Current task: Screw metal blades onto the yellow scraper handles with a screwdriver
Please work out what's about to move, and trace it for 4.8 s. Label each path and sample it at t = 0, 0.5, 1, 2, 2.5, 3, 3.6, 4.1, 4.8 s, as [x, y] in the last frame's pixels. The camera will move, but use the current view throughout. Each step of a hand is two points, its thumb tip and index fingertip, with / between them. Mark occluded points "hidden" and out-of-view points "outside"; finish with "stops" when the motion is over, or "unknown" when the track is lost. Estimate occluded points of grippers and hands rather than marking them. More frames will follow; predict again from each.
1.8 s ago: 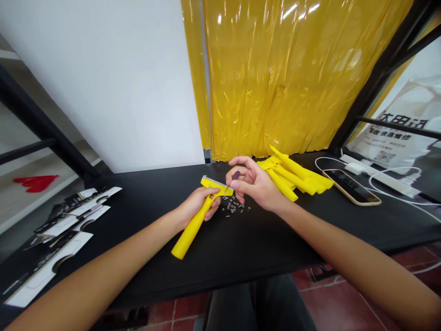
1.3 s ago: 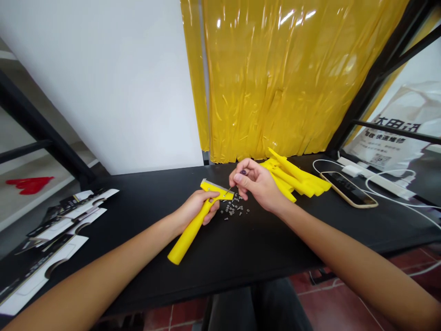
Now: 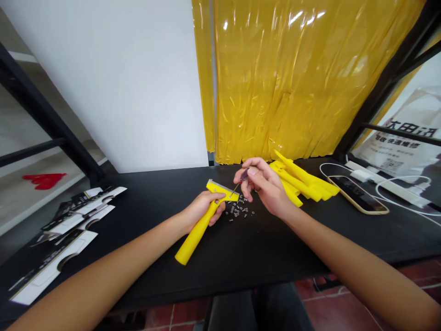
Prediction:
left hand: [226, 193]/[219, 211] [227, 193]/[221, 210] [227, 193]/[227, 209] [228, 193]/[227, 210] [228, 193]/[227, 212] [228, 193]/[227, 210] [229, 193]/[227, 211] [230, 194]/[227, 215] [231, 195]/[228, 215]

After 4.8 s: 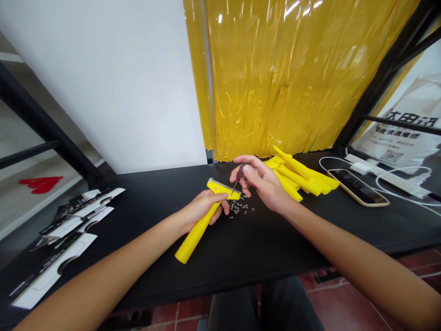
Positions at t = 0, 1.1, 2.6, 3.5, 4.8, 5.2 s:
left hand: [230, 192]/[228, 213] [230, 192]/[228, 213] [231, 195]/[233, 210] [234, 195]/[233, 213] [230, 196]/[235, 199] [231, 195]/[231, 193]
right hand: [244, 169]/[236, 167] [246, 169]/[239, 162] [245, 171]/[237, 171] [238, 181]/[233, 179] [239, 180]/[237, 178] [242, 174]/[235, 175]

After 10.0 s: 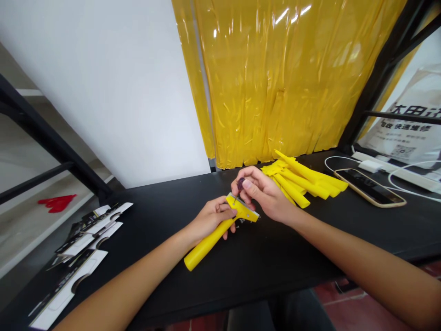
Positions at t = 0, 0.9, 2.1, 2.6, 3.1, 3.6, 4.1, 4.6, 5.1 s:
yellow scraper with metal blade: [218, 230] [217, 230] [218, 230] [218, 229] [217, 228] [212, 222] [203, 212] [212, 214] [213, 216]
small purple-handled screwdriver: [239, 188] [242, 189] [240, 186] [242, 186] [242, 185] [263, 173] [250, 183] [246, 195] [247, 198]
left hand: [240, 211]/[240, 206] [240, 210]/[239, 205] [240, 210]/[241, 206] [238, 206]/[239, 205] [237, 204]/[237, 210] [234, 204]/[236, 203] [225, 200]/[229, 190] [225, 212]/[235, 203] [226, 215]/[236, 208]
right hand: [244, 183]/[239, 182] [239, 189]/[237, 181] [244, 181]/[235, 183] [249, 175]/[238, 182] [239, 185]/[236, 185] [266, 161]/[260, 160] [237, 190]/[233, 178] [240, 217]/[232, 194] [245, 222]/[231, 193]

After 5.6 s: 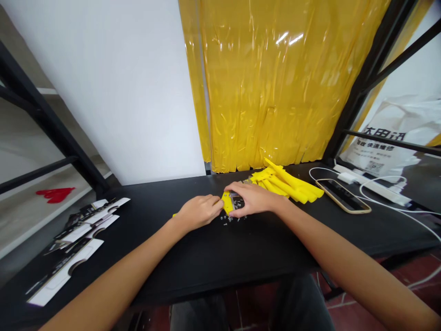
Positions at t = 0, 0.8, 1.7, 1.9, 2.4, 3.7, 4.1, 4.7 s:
yellow scraper with metal blade: [205, 210] [208, 200] [208, 203] [208, 203] [201, 202] [206, 219] stops
small purple-handled screwdriver: [238, 198] [240, 190] [240, 189] [240, 189] [238, 182] [234, 190] stops
left hand: [221, 209]/[219, 208] [225, 201]/[227, 198] [223, 203]/[228, 192] [222, 203]/[228, 192] [219, 188]/[216, 197] [227, 194]/[222, 204] stops
right hand: [231, 216]/[224, 192] [234, 207]/[229, 185] [232, 205]/[228, 187] [234, 196]/[229, 188] [233, 184]/[232, 183] [227, 194]/[227, 193] stops

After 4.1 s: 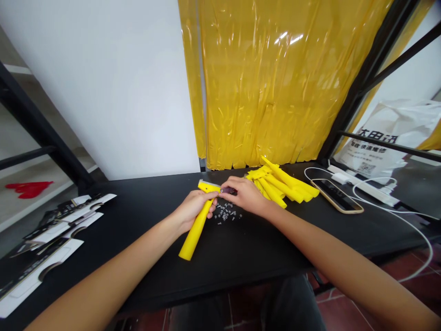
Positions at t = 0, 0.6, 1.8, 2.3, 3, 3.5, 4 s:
small purple-handled screwdriver: [228, 190] [229, 190] [228, 192] [228, 190] [228, 192] [229, 192] [244, 185]
left hand: [221, 193]/[217, 202] [219, 193]/[217, 199] [220, 193]/[218, 202] [219, 192]/[219, 199] [220, 192]/[218, 200] [220, 191]/[215, 201] [212, 188]/[208, 192]
right hand: [221, 195]/[221, 192] [223, 194]/[223, 194] [226, 196]/[222, 195] [222, 194]/[223, 193] [227, 197]/[223, 195] [227, 196]/[224, 194] [244, 189]/[245, 192]

